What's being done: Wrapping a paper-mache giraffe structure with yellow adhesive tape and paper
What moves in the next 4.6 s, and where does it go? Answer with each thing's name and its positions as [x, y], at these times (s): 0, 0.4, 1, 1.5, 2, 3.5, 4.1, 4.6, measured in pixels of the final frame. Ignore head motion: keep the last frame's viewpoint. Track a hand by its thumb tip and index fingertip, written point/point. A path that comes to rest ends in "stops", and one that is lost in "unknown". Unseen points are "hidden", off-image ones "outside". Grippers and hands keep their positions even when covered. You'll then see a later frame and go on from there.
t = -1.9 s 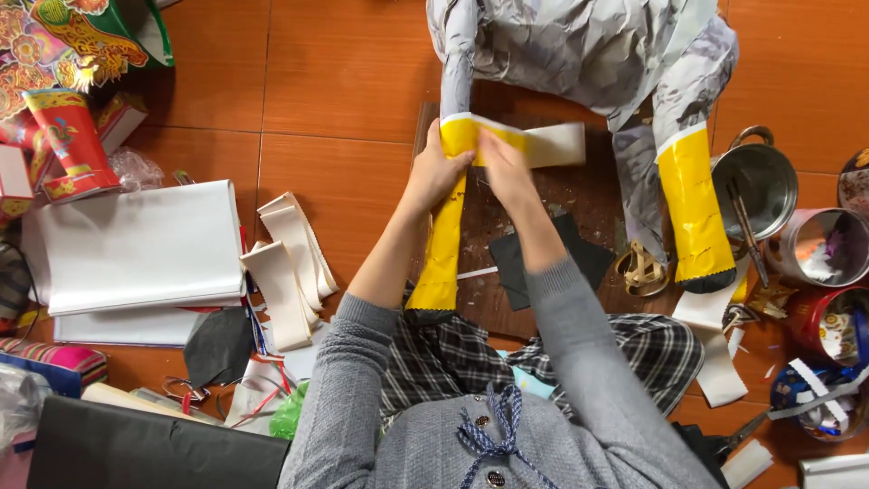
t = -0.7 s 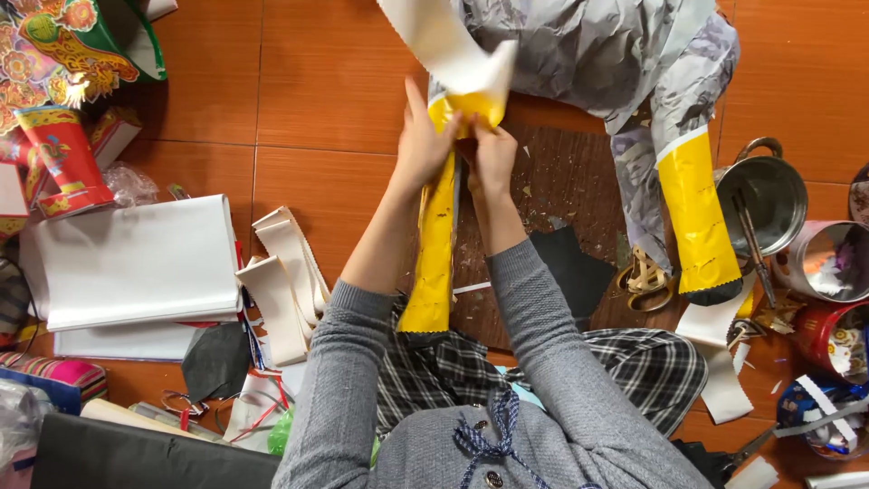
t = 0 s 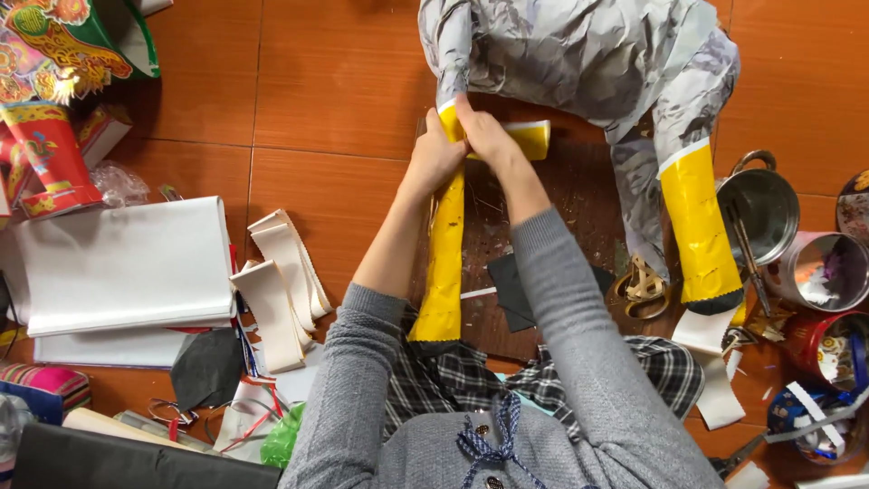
paper-mache giraffe on bamboo frame: [570, 61] [574, 55] [585, 54] [575, 56] [586, 53] [582, 46] stops
yellow paper strip with white backing: [509, 139] [437, 113] [523, 47] [460, 88] [415, 22] [465, 4] [449, 19] [450, 19]
thin glue stick: [747, 255] [747, 255] [747, 255] [747, 255] [747, 255] [777, 216] [486, 59] [479, 78]
left hand: [478, 141]/[434, 111] [477, 131]/[424, 88] [477, 85]/[439, 73] [476, 108]/[434, 73] [418, 35]/outside [470, 22]/[465, 0] [453, 44]/outside [449, 49]/outside
right hand: [454, 95]/[447, 131] [442, 101]/[438, 106] [476, 85]/[471, 89] [477, 73]/[472, 79] [443, 49]/[438, 60] [793, 275]/[787, 253] [514, 88]/[512, 69] [514, 110]/[503, 99]

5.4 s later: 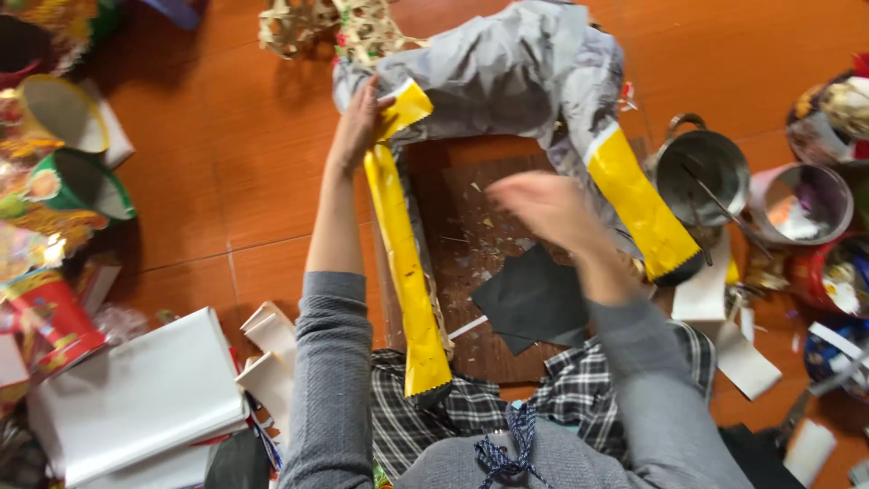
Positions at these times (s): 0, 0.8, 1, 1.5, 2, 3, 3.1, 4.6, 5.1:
paper-mache giraffe on bamboo frame: [482, 84] [479, 79] [476, 79] [477, 79] [474, 85] [474, 80] [473, 79] [468, 95] [464, 96]
yellow paper strip with white backing: [402, 109] [392, 113] [374, 110] [368, 116] [369, 121] [365, 122] [367, 123] [365, 132] [366, 133]
left hand: [371, 88]/[380, 75] [390, 123]/[349, 112] [385, 119]/[353, 114] [356, 104]/[350, 118] [372, 110]/[355, 108] [363, 109]/[367, 122] [355, 109]/[357, 122] [351, 108]/[373, 136] [366, 112]/[334, 71]
right hand: [504, 194]/[492, 190] [404, 120]/[424, 129] [372, 111]/[381, 109] [371, 103]/[379, 117] [361, 93]/[368, 111] [372, 225]/[393, 199] [375, 225]/[396, 199] [373, 238]/[384, 213] [370, 239]/[380, 215]

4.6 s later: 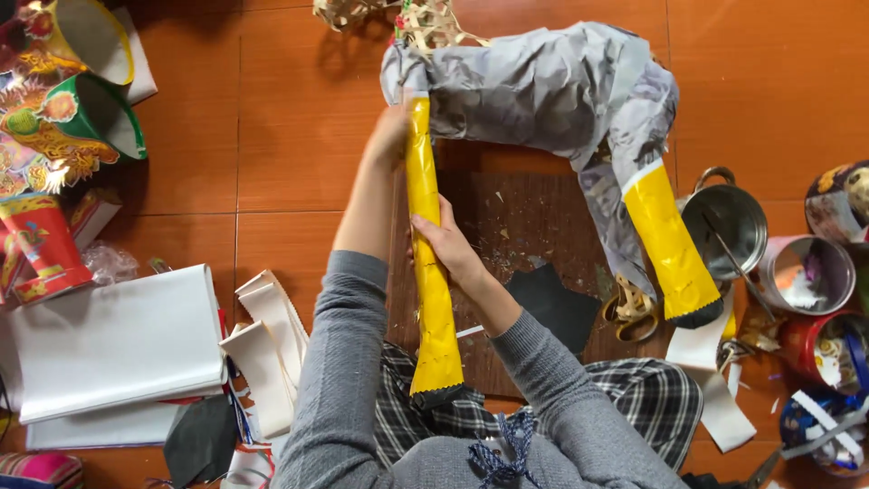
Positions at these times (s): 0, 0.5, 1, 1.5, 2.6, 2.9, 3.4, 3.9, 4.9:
paper-mache giraffe on bamboo frame: [530, 95] [527, 94] [532, 90] [540, 91] [446, 218] [322, 193] [368, 163] [352, 220] [352, 220]
black paper square: [554, 308] [554, 308] [554, 308] [554, 308] [554, 308] [554, 308] [554, 308] [540, 311] [463, 362]
left hand: [411, 84]/[424, 117] [424, 91]/[402, 44] [438, 108]/[392, 71] [441, 70]/[375, 31] [263, 391]/[289, 296] [440, 332]/[372, 237] [483, 252]/[430, 212] [447, 389]/[451, 378] [452, 360]/[459, 352]
right hand: [414, 217]/[425, 195] [413, 217]/[422, 196] [401, 259]/[421, 220] [419, 271]/[435, 228] [727, 367]/[598, 375] [602, 368]/[583, 344] [602, 352]/[596, 370] [564, 327]/[576, 325] [462, 423]/[456, 403]

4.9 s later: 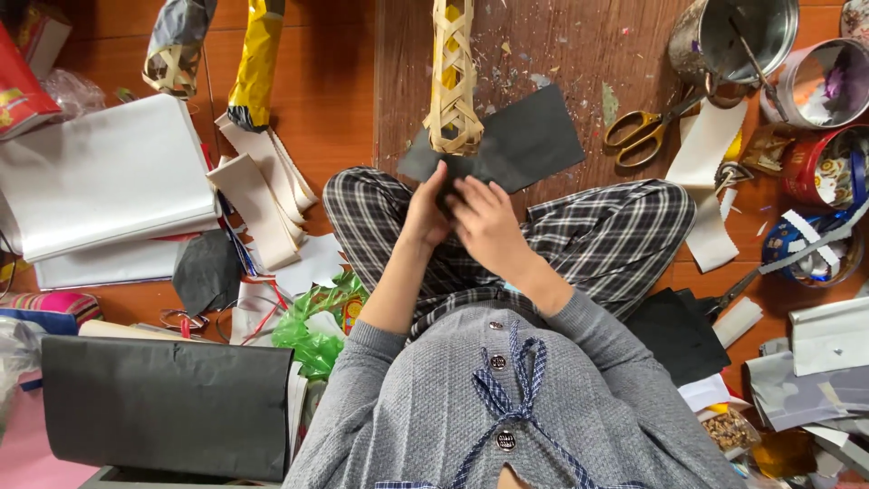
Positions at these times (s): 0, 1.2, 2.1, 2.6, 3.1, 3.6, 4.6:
paper-mache giraffe on bamboo frame: [326, 20] outside outside outside outside outside [337, 1]
black paper square: [455, 160] [525, 168] stops
gold-handled scissors: [645, 132] [646, 130] [470, 207] [469, 209] [610, 152] [642, 128] [642, 128]
left hand: [444, 165]/[451, 164] [466, 112]/[463, 122] [469, 70]/[527, 58] [468, 77]/[521, 66] [453, 87]/[500, 77] [425, 114]/[463, 100] [489, 177]/[482, 169]
right hand: [453, 217]/[447, 197] [620, 137]/[663, 126] [473, 188]/[458, 192] [451, 199]/[450, 211] [583, 139]/[596, 141] [560, 139]/[584, 122] [545, 173]/[561, 175]

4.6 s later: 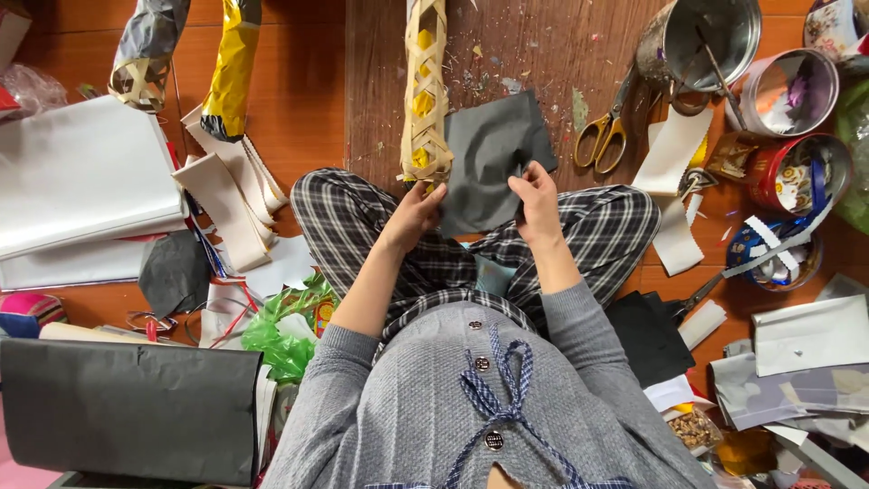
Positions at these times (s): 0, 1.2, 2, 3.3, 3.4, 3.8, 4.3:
paper-mache giraffe on bamboo frame: [299, 20] [299, 20] outside [285, 27] [285, 22] [302, 10] outside
black paper square: [482, 174] [397, 154] [428, 183] [439, 183] [439, 183] [434, 185] [425, 186]
left hand: [449, 184]/[445, 176] [420, 195]/[393, 153] [434, 150]/[408, 120] [446, 150]/[419, 112] [447, 151]/[421, 113] [447, 152]/[423, 115] [441, 144]/[424, 110]
right hand: [505, 181]/[521, 183] [438, 150]/[447, 158] [432, 163]/[438, 147] [443, 171]/[453, 176] [444, 174]/[455, 170] [448, 176]/[470, 151] [440, 163]/[442, 156]

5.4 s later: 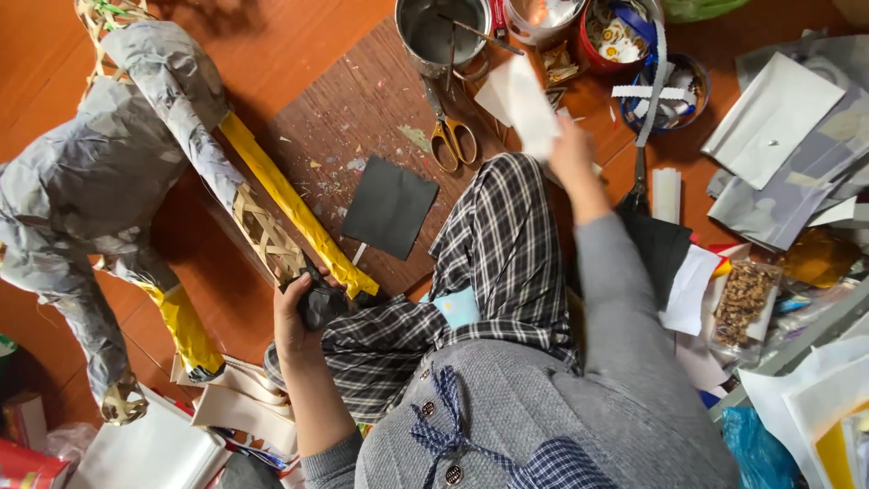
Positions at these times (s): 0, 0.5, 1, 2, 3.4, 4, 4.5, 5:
paper-mache giraffe on bamboo frame: [109, 170] [139, 156] [124, 154] [78, 144] [158, 284] stops
black paper square: [319, 302] [318, 296] [323, 300] [326, 315] [337, 321] stops
yellow paper strip with serrated edge and white backing: [527, 106] [601, 210] [587, 193] [453, 100] [328, 289] [327, 288] [325, 286] [346, 275]
left hand: [311, 275]/[294, 249] [310, 271]/[293, 248] [311, 271]/[306, 253] [311, 283]/[297, 260] [249, 298]/[282, 278] [290, 324]/[297, 323] [291, 320]/[305, 323] [303, 325]/[297, 304]
right hand: [554, 141]/[554, 118] [629, 209]/[640, 203] [564, 177]/[575, 170] [391, 38]/[401, 36] [314, 320]/[285, 310] [362, 309]/[371, 328] [310, 291]/[338, 290] [339, 282]/[355, 284]

